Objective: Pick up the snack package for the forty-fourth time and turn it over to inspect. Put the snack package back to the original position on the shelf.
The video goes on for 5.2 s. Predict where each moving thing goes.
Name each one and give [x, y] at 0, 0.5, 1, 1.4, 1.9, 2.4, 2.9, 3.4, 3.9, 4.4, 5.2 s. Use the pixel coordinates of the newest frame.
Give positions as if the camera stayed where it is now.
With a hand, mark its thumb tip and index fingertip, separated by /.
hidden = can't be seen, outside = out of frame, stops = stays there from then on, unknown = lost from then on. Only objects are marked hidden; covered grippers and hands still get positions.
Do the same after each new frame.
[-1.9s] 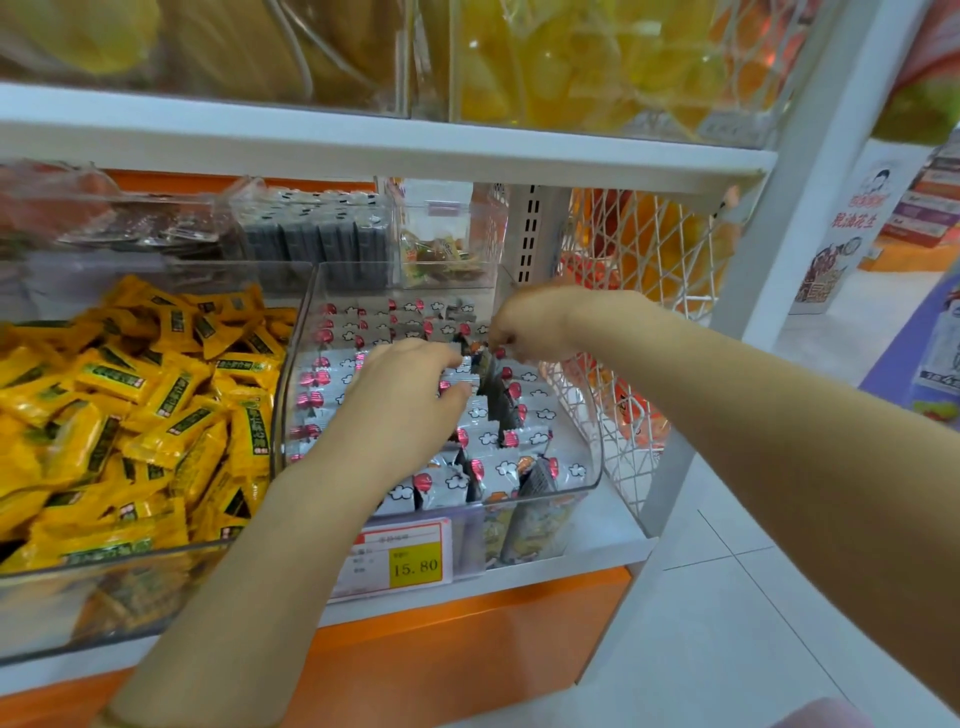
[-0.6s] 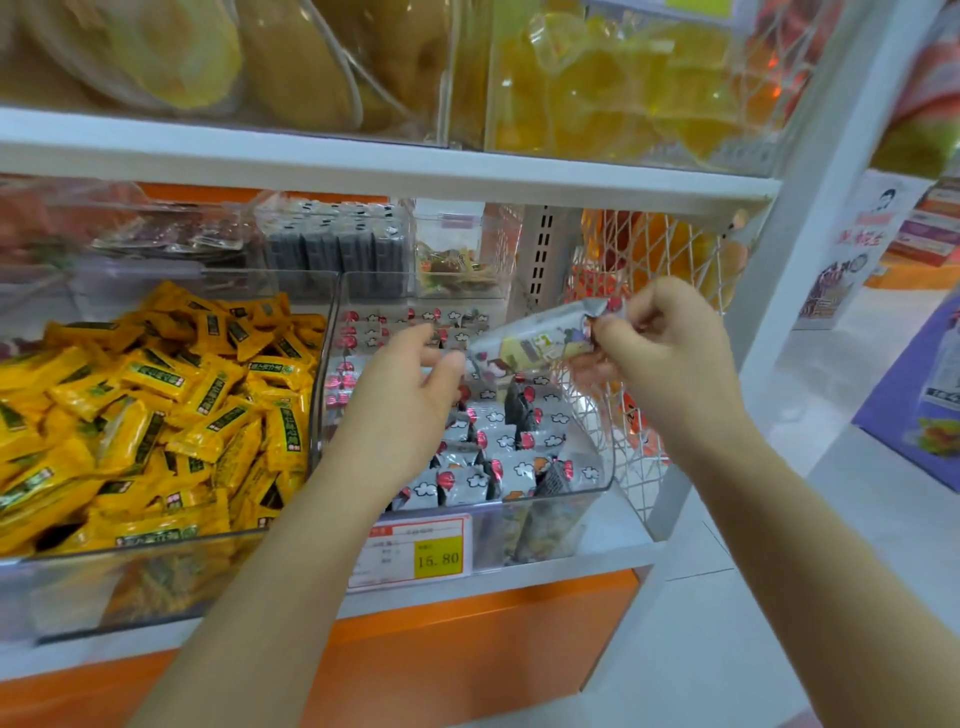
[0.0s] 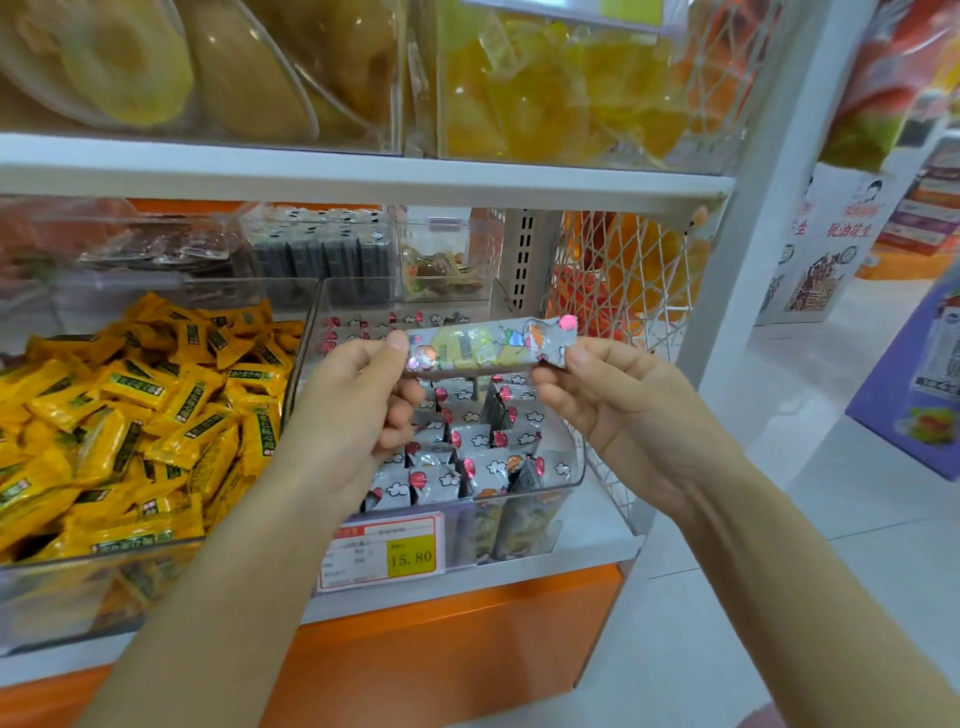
silver cartoon snack package: [487, 347] [500, 341] [512, 359] [502, 376] [518, 400] [499, 373] [585, 330] [583, 318] [561, 301] [479, 355] hidden
left hand: [398, 332]/[408, 362] [430, 355]/[434, 333] [460, 375]/[467, 314] [468, 367]/[471, 332] [486, 377]/[473, 391] [444, 341]/[457, 367] [489, 329]/[479, 313] [499, 345]/[490, 338] [498, 349]/[515, 357] [428, 346]/[474, 334] [432, 343]/[461, 327]
right hand: [567, 356]/[548, 354] [566, 360]/[579, 352] [563, 352]/[567, 350] [539, 363]/[538, 338] [547, 354]/[545, 371] [516, 397]/[518, 330] [593, 328]/[605, 319] [589, 318]/[599, 308] [562, 292]/[588, 267] [473, 337]/[476, 319] [497, 341]/[477, 345]

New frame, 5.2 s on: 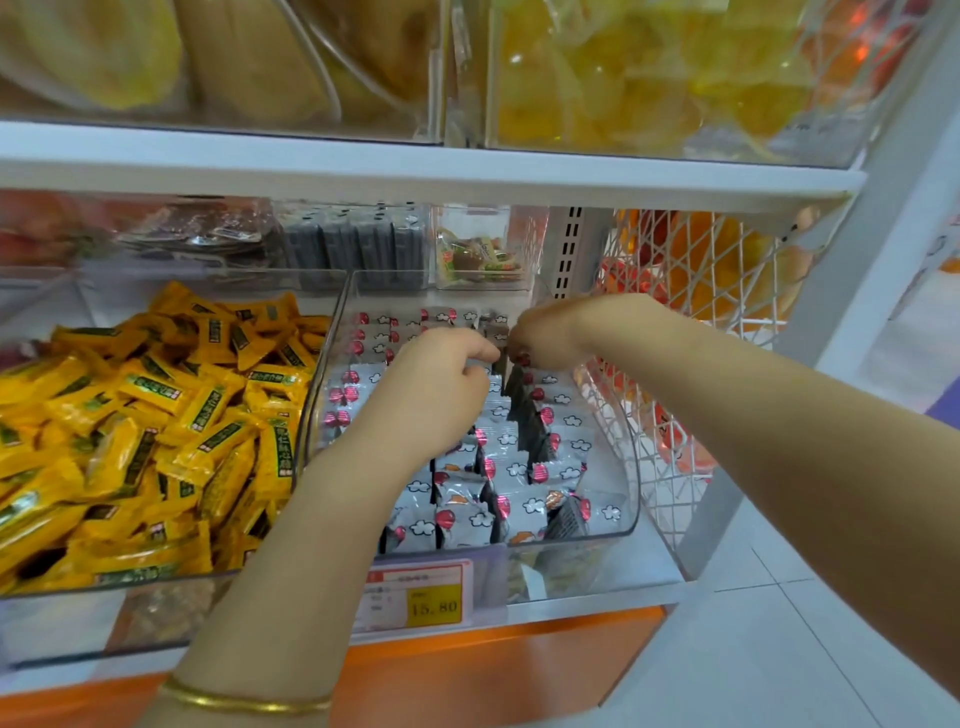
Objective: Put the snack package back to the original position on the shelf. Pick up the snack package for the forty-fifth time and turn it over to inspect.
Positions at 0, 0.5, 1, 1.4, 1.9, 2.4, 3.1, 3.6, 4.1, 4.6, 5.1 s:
silver cartoon snack package: hidden [494, 337] [515, 286] [534, 360] [525, 359] [552, 376] [551, 401] [566, 418] [536, 371] [531, 292] [501, 347]
left hand: [467, 353]/[500, 334] [451, 333]/[480, 314] [431, 319]/[451, 285] [441, 344]/[458, 338] [416, 332]/[425, 386] [487, 410]/[501, 357] [494, 380]/[505, 339] [526, 379]/[521, 400] [512, 336]/[507, 348] [498, 380]/[479, 331] [491, 378]/[475, 343]
right hand: [538, 346]/[515, 348] [494, 317]/[497, 316] [553, 238]/[556, 252] [610, 356]/[625, 372] [602, 390]/[599, 385] [649, 358]/[642, 368] [594, 385]/[590, 374] [617, 365]/[607, 390] [569, 399]/[577, 330] [547, 284]/[556, 255] [527, 334]/[513, 330]

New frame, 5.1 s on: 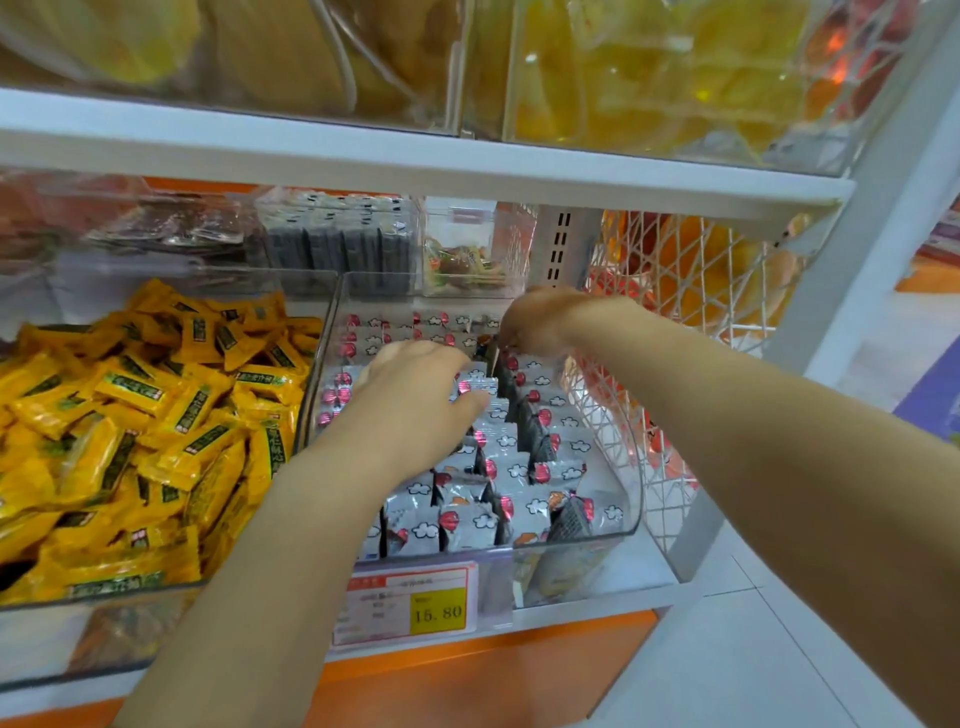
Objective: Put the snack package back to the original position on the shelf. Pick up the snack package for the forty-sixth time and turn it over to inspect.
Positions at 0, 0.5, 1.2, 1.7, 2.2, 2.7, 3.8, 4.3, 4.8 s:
silver cartoon snack package: hidden hidden [503, 308] [534, 367] [564, 368] [566, 379] [571, 435] [557, 440] [566, 453]
left hand: [490, 380]/[472, 346] [475, 373]/[461, 337] [461, 359]/[452, 319] [454, 336]/[474, 354] [469, 343]/[505, 344] [490, 358]/[511, 342] [568, 395]/[530, 420] [512, 401]/[524, 427] [508, 383]/[526, 408]
right hand: [520, 339]/[505, 336] [480, 316]/[495, 314] [530, 264]/[533, 256] [617, 366]/[621, 376] [657, 341]/[620, 378] [652, 361]/[638, 359] [607, 385]/[607, 408] [607, 384]/[600, 411] [637, 421]/[622, 459]

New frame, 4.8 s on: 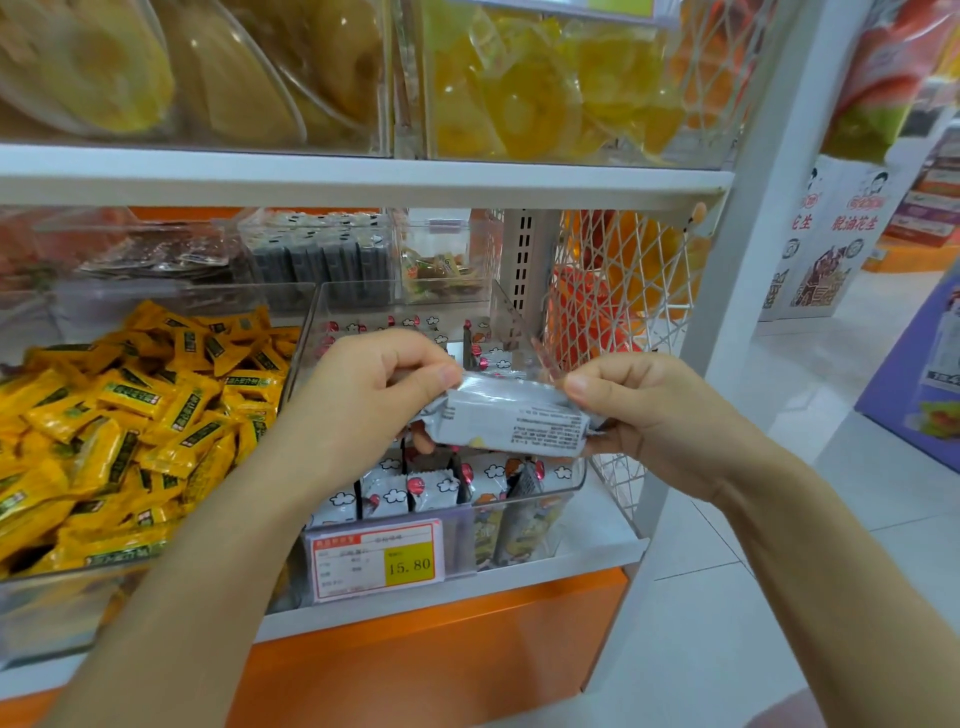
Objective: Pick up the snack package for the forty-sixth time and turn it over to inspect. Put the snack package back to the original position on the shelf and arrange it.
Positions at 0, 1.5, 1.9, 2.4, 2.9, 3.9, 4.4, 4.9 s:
silver cartoon snack package: [507, 416] [583, 322] [567, 302] [474, 304] hidden hidden hidden hidden
left hand: [456, 362]/[471, 381] [470, 317]/[467, 312] [493, 339]/[488, 346] [471, 337]/[473, 344] [425, 316]/[438, 308] [407, 335]/[425, 309] [414, 361]/[425, 351] [430, 377]/[431, 359]
right hand: [564, 384]/[553, 417] [582, 328]/[613, 316] [568, 303]/[593, 283] [471, 295]/[464, 278] [463, 314]/[454, 314] [432, 287]/[464, 325] [449, 325]/[466, 338] [442, 320]/[488, 346]

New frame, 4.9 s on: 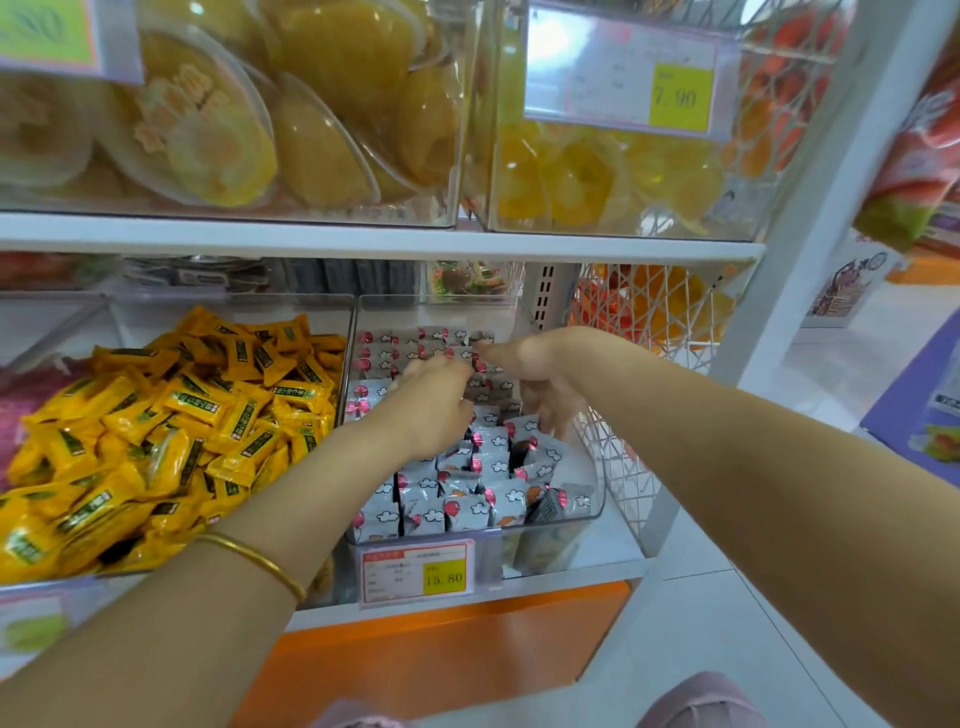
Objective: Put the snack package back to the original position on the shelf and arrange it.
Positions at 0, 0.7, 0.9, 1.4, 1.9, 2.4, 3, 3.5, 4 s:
left hand: [462, 397]/[462, 377] [549, 468]/[531, 461] [542, 463]/[533, 458] [534, 456]/[532, 463] [531, 428]/[545, 421] [530, 427]/[532, 430] [513, 439]/[509, 441] [507, 406]/[511, 408] [517, 409]/[506, 418]
right hand: [477, 345]/[515, 366] [546, 436]/[577, 427] [545, 413]/[547, 416] [527, 417]/[511, 417] [558, 468]/[557, 466] [542, 482]/[543, 474] [536, 470]/[539, 464] [526, 390]/[525, 388] [516, 380]/[521, 395]

